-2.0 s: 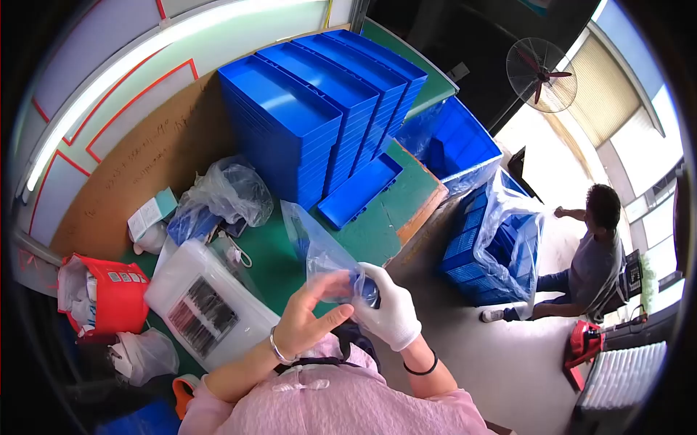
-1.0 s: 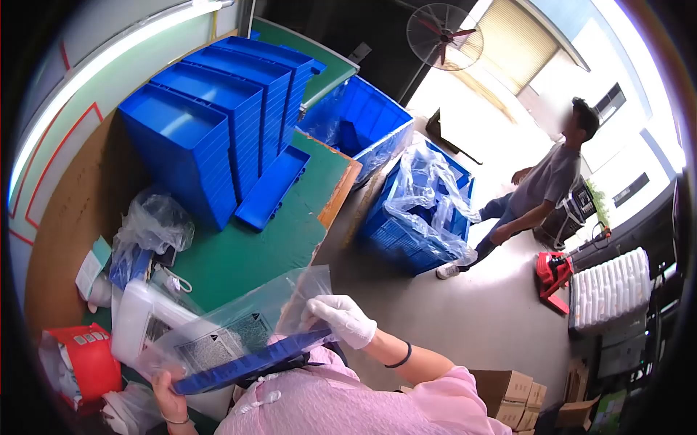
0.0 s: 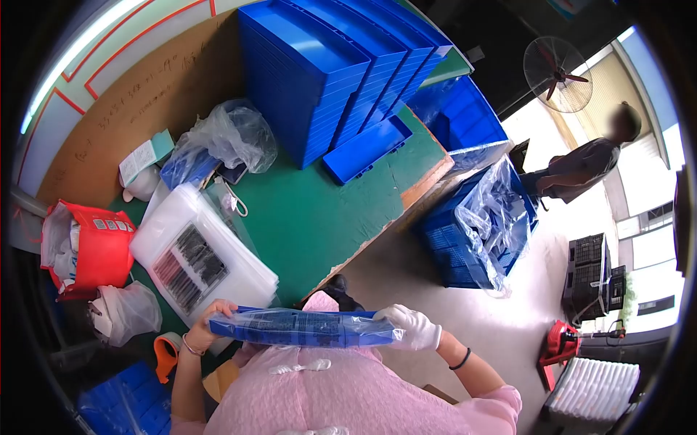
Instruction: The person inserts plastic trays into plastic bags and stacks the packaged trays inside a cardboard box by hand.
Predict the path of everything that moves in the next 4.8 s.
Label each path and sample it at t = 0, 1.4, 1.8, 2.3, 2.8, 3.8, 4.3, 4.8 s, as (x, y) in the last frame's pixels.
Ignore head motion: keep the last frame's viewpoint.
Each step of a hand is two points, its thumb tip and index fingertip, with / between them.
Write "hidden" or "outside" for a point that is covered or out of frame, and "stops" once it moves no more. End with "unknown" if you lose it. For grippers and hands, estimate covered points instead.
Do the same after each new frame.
blue plastic tray: (302, 327) (303, 243) (309, 239) (288, 212) (281, 214) stops
clear plastic bag: (305, 326) (304, 236) (313, 239) (291, 214) (283, 217) stops
blue plastic tray: (367, 150) (367, 150) (367, 150) (366, 150) (386, 197) (224, 278) (213, 283) (317, 286)
left hand: (234, 340)/(232, 316) (294, 267)/(291, 256) (277, 227)/(275, 204) (320, 236)/(308, 219) (369, 214)/(365, 201) (178, 305)/(147, 289) (205, 315)/(164, 289) (240, 334)/(228, 327)
right hand: (386, 336)/(378, 319) (364, 189)/(352, 152) (343, 241)/(334, 240) (363, 178)/(360, 161) (400, 191)/(398, 176) (278, 329)/(279, 314) (266, 339)/(268, 326) (335, 342)/(332, 330)

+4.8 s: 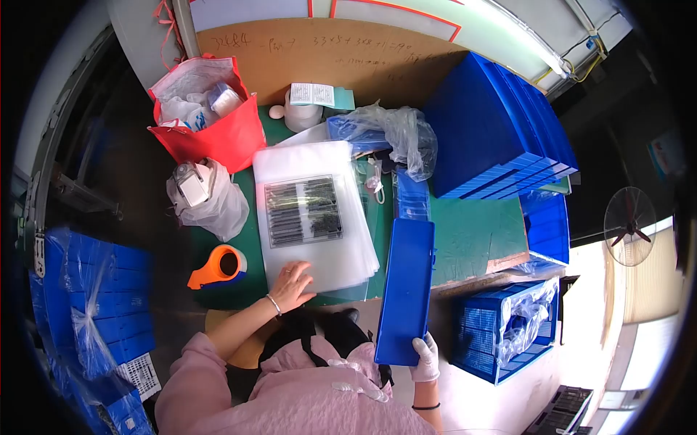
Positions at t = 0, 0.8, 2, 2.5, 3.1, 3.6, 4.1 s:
blue plastic tray: (406, 291) (388, 320) (336, 295) (333, 230) (385, 317) (401, 348) (444, 300)
clear plastic bag: (314, 217) (315, 224) (312, 250) (316, 237) (383, 270) (398, 338) (441, 303)
left hand: (312, 294)/(308, 281) (327, 272)/(325, 271) (302, 299)/(304, 298) (324, 308)/(327, 314) (317, 268)/(238, 147) (308, 319)/(316, 319) (409, 250)/(404, 244)
right hand: (415, 339)/(413, 329) (412, 362)/(408, 350) (371, 319)/(355, 313) (367, 247)/(361, 239) (472, 253)/(477, 259) (459, 324)/(453, 322) (457, 335)/(458, 326)

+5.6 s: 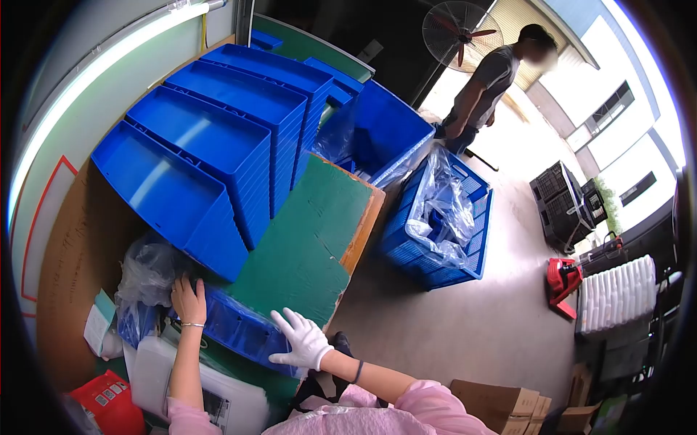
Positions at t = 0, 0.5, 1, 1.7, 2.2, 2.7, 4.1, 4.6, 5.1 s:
blue plastic tray: (335, 74) (335, 74) (335, 74) (335, 74) (359, 83) (378, 147) (431, 346) (239, 420) (264, 423)
blue plastic tray: (338, 94) (338, 94) (338, 94) (338, 94) (344, 100) (327, 217) (302, 215) stops
blue plastic tray: hidden (353, 161) (345, 170) (371, 136) hidden hidden hidden hidden hidden
left hand: (197, 280)/(185, 274) (292, 260)/(287, 255) (340, 188)/(333, 189) (340, 173)/(334, 173) (354, 118)/(350, 121) (316, 260)/(301, 254) (416, 351)/(386, 341) (251, 433)/(239, 434) unknown
right hand: (276, 355)/(277, 310) (391, 152)/(398, 148) (349, 165)/(351, 168) (370, 98)/(366, 103) (382, 103)/(374, 105) (415, 149)/(405, 153) (465, 345)/(454, 335) (325, 401)/(316, 400) unknown

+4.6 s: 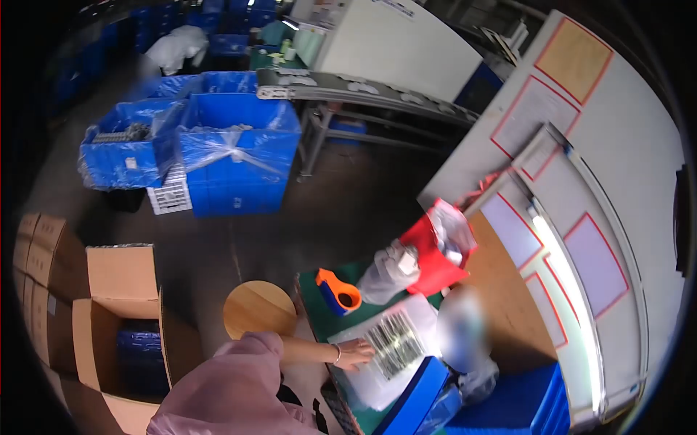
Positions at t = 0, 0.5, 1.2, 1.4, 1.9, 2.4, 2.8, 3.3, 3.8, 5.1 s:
blue plastic tray: (416, 400) (399, 416) outside outside outside outside (363, 430) (401, 398) (397, 378) (385, 406)
clear plastic bag: (390, 348) (392, 348) (395, 347) (388, 353) (385, 354) (401, 352) (401, 354) (393, 382) (379, 372) (398, 392)

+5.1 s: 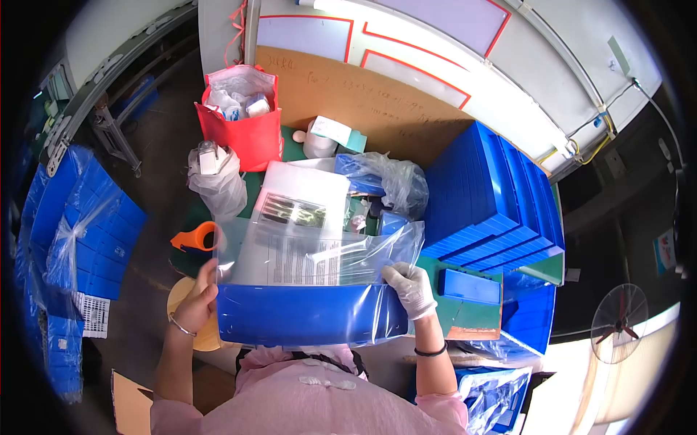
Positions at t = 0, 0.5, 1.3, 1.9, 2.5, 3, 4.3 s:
blue plastic tray: (310, 314) (299, 341) (396, 269) (396, 261) stops
clear plastic bag: (314, 285) (299, 337) (396, 272) (396, 264) stops
blue plastic tray: (469, 287) (469, 287) (469, 287) (481, 302) (473, 301) (395, 275) (330, 336)
left hand: (215, 283)/(213, 254) (231, 315)/(238, 314) (413, 214)/(404, 205) (452, 301)/(470, 278) (466, 314)/(480, 304) (386, 278)/(389, 276) (308, 269)/(303, 268)
right hand: (383, 270)/(382, 279) (370, 367)/(365, 361) (418, 303)/(431, 301) (478, 332)/(494, 328) (459, 349)/(460, 345) (386, 334)/(392, 321) (355, 370)/(354, 363)

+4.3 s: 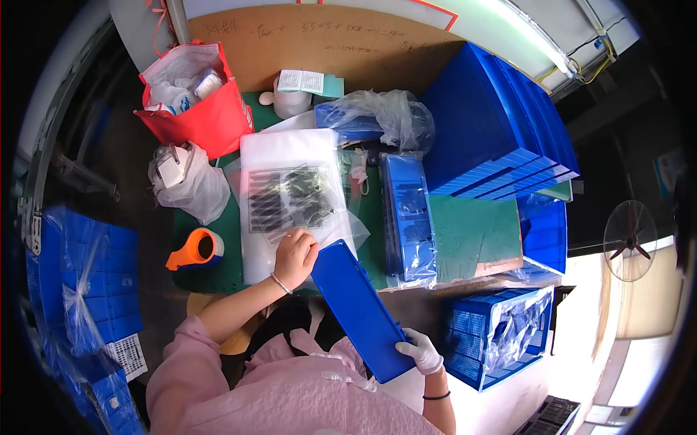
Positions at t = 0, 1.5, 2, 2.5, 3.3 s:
blue plastic tray: (360, 311) hidden (322, 338) (354, 328) (411, 214)
clear plastic bag: (294, 207) (301, 204) (323, 309) (348, 322) (406, 220)
left hand: (318, 248)/(313, 250) (352, 230)/(357, 239) (237, 300)/(247, 294) (294, 302)/(301, 302) (411, 206)/(381, 187)
right hand: (396, 342)/(392, 333) (363, 228)/(375, 211) (406, 306)/(400, 306) (398, 361)/(405, 346) (434, 253)/(445, 248)

